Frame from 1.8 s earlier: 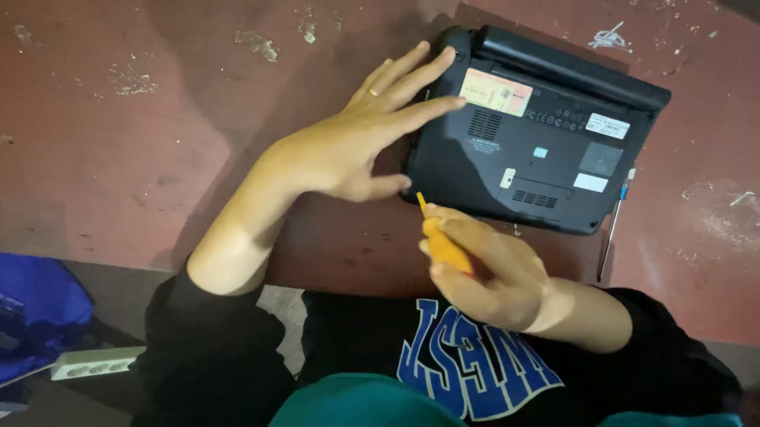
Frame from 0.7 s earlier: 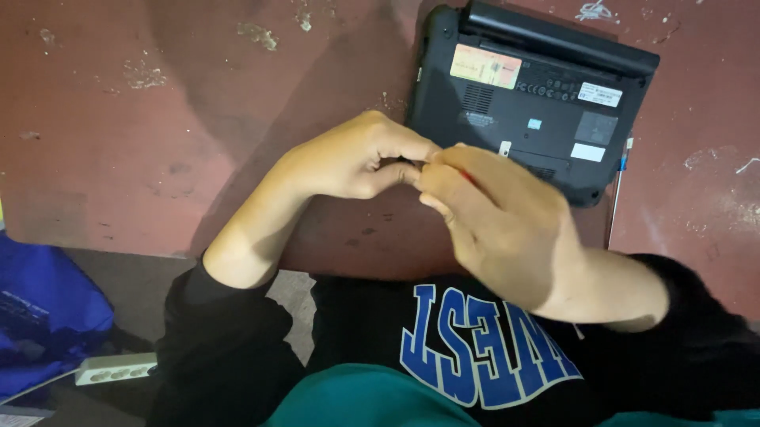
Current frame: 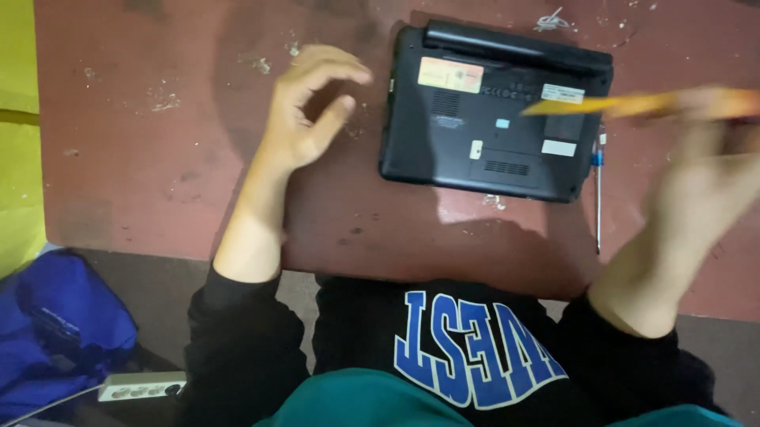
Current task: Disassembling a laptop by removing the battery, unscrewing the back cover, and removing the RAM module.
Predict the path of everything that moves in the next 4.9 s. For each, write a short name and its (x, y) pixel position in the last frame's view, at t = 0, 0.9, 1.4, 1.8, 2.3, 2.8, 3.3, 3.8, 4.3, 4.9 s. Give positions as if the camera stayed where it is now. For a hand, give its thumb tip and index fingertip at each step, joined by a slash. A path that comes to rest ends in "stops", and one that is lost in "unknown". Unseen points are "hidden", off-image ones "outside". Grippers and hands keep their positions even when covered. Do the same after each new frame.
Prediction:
black laptop: (494, 116) (496, 114) (490, 116) (490, 116) (490, 116) (490, 116) (494, 118) (499, 109) (503, 113) (474, 128)
yellow screwdriver with red cap: (653, 106) (647, 149) (665, 142) (659, 142) (657, 164) (626, 153) stops
long black laptop battery: (518, 49) (518, 49) (518, 49) (518, 49) (518, 49) (518, 49) (503, 56) (507, 45) (518, 44) (512, 45)
left hand: (353, 95)/(367, 84) (418, 94)/(397, 34) (472, 168)/(456, 113) (556, 165)/(570, 97) (560, 197)/(605, 143) (466, 139)/(434, 61) (459, 115)/(433, 51) (456, 111)/(439, 47) (499, 134)/(513, 79) (557, 147)/(555, 120)
right hand: (705, 92)/(707, 105) (638, 114)/(657, 91) (665, 102)/(674, 90) (658, 103)/(666, 92) (646, 121)/(643, 120) (612, 92)/(633, 73) (481, 62)/(493, 32) (487, 49)/(497, 32) outside (526, 77)/(531, 41)

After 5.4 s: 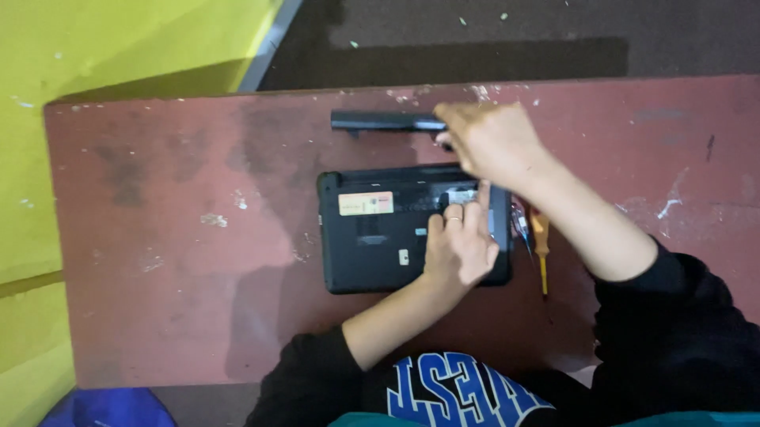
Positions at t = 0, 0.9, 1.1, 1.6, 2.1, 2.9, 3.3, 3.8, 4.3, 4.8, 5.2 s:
yellow screwdriver with red cap: (541, 247) (541, 247) (541, 247) (551, 242) (622, 264) (506, 279) (509, 268) (529, 275) (526, 279) (510, 275) (515, 272)
long black laptop battery: (416, 121) (314, 138) (321, 140) stops
left hand: (490, 233)/(488, 184) (489, 241)/(479, 199) (494, 250)/(483, 196) (477, 225)/(490, 187) (475, 283)/(475, 233) (453, 298)/(456, 262) (459, 292)/(457, 263) (507, 265)/(511, 257) (511, 281)/(502, 265) (511, 271)/(498, 249) (504, 270)/(515, 263)
right hand: (440, 140)/(440, 116) (342, 150)/(332, 114) (417, 144)/(413, 93) (537, 241)/(556, 202) (603, 263)/(677, 239) (489, 284)/(522, 287) (498, 293)/(504, 277) (547, 277)/(516, 266) (520, 309)/(504, 279) (528, 292)/(506, 285) (511, 295)/(514, 276)

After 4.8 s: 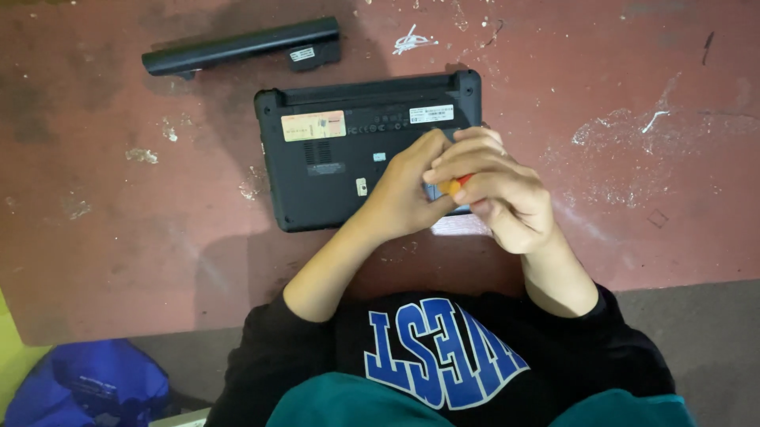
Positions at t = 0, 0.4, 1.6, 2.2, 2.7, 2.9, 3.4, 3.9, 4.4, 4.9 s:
black laptop: (372, 151) (372, 151) (372, 151) (372, 151) (372, 151) (372, 151) (367, 151) (359, 151) (355, 149) (326, 157)
yellow screwdriver with red cap: (451, 185) (460, 184) (454, 196) (452, 186) (441, 195) (428, 200) (453, 202) (327, 214) (311, 207) (280, 219)
left hand: (468, 193)/(453, 168) (457, 189)/(468, 180) (472, 208)/(462, 182) (479, 208)/(465, 168) (479, 210)/(446, 176) (481, 187)/(453, 173) (346, 183)/(357, 172) (341, 194)/(348, 186) (343, 192)/(357, 181) (339, 210)/(355, 171)
right hand: (475, 207)/(453, 201) (460, 213)/(464, 192) (460, 212)/(464, 190) (470, 200)/(472, 181) (450, 210)/(457, 193) (459, 210)/(445, 186) (472, 200)/(504, 206) (370, 213)/(388, 229) (339, 220)/(359, 236) (348, 238)/(340, 239)

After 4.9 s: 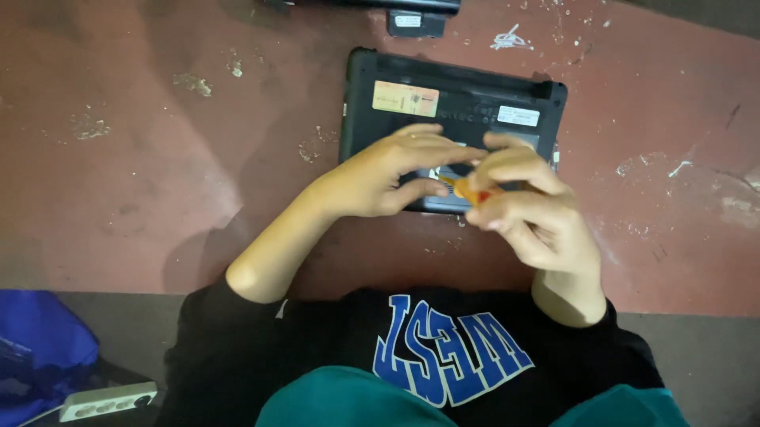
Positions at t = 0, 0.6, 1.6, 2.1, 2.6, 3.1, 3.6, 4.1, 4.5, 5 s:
yellow screwdriver with red cap: (467, 190) (466, 186) (478, 182) (481, 180) (477, 187) (473, 180) (481, 176) (471, 187) (481, 182) (478, 185)
left hand: (449, 192)/(478, 156) (495, 200)/(473, 179) (490, 194)/(479, 174) (478, 181)/(501, 158) (485, 192)/(486, 172) (487, 193)/(483, 182) (481, 182)/(493, 181) (491, 198)/(481, 176) (484, 206)/(501, 187) (481, 201)/(488, 181)
right hand: (491, 223)/(471, 222) (502, 222)/(471, 201) (545, 244)/(494, 188) (499, 196)/(496, 182) (486, 205)/(491, 181) (499, 196)/(491, 168) (497, 190)/(502, 169) (491, 203)/(489, 186) (498, 202)/(505, 189) (488, 219)/(497, 192)

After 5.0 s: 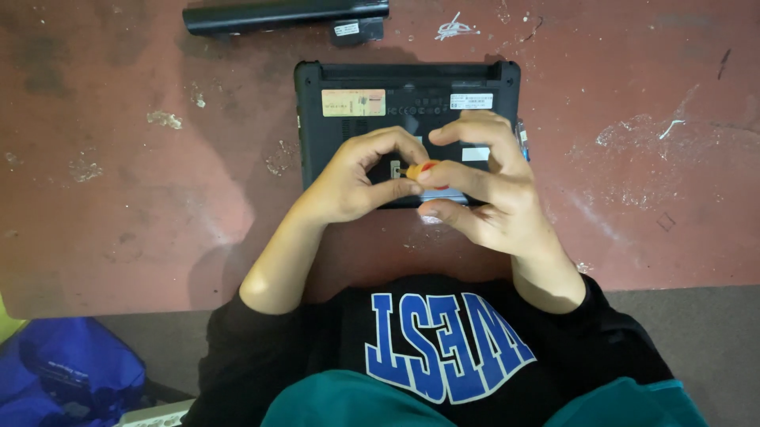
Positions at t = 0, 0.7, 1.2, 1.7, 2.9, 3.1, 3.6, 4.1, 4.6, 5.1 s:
yellow screwdriver with red cap: (422, 173) (620, 128) (582, 144) (556, 154) stops
screwdriver with clear blue handle: (525, 147) (525, 147) (525, 147) (555, 124) (610, 172) (604, 171) (508, 215) (585, 176) (572, 175) (556, 180)
left hand: (425, 189)/(428, 167) (371, 114)/(334, 45) (310, 56)/outside (304, 64)/(278, 7) (456, 203)/(462, 162) (455, 203)/(461, 162) (455, 199)/(459, 163) (453, 202)/(457, 165) (457, 201)/(460, 163) (452, 200)/(460, 162)
right hand: (418, 204)/(420, 176) (662, 108)/(705, 61) (571, 127)/(562, 107) (539, 150)/(555, 137) (602, 197)/(662, 194) (594, 196)/(656, 195) (496, 224)/(489, 249) (587, 191)/(638, 198) (584, 180)/(633, 176) (552, 173)/(581, 138)

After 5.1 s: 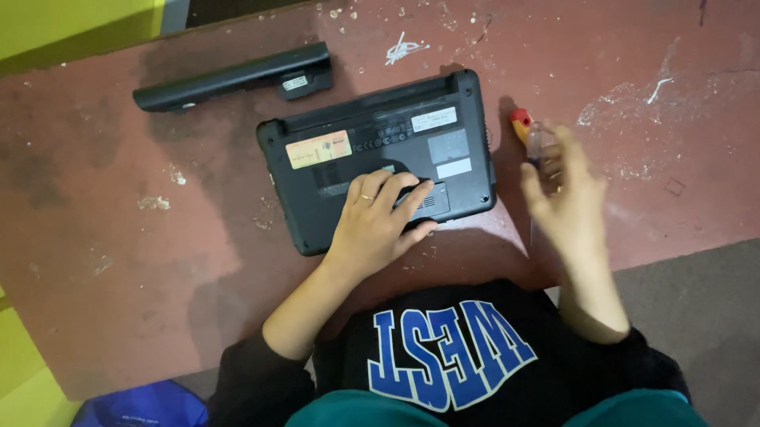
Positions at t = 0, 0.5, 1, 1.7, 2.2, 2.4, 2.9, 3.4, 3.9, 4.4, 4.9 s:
screwdriver with clear blue handle: (533, 178) (493, 205) stops
small black RAM cover: (422, 203) (386, 215) (323, 197) (298, 209) (208, 186) (211, 179) stops
left hand: (432, 219)/(430, 184) (417, 226)/(426, 215) (320, 216)/(326, 190) (307, 250)/(277, 173) (221, 222)/(170, 155) (222, 219)/(177, 155) (299, 239)/(280, 183) (383, 240)/(385, 216) (387, 236)/(389, 213) (386, 235)/(390, 213) (386, 230)/(390, 211)
right hand: (531, 168)/(552, 129) (525, 170)/(517, 165) (528, 165)/(519, 162) (526, 170)/(517, 160) (527, 166)/(519, 158) (525, 166)/(516, 158) (479, 192)/(496, 161) (439, 192)/(442, 169) (440, 194)/(441, 176) (443, 192)/(440, 183) (446, 190)/(445, 183)

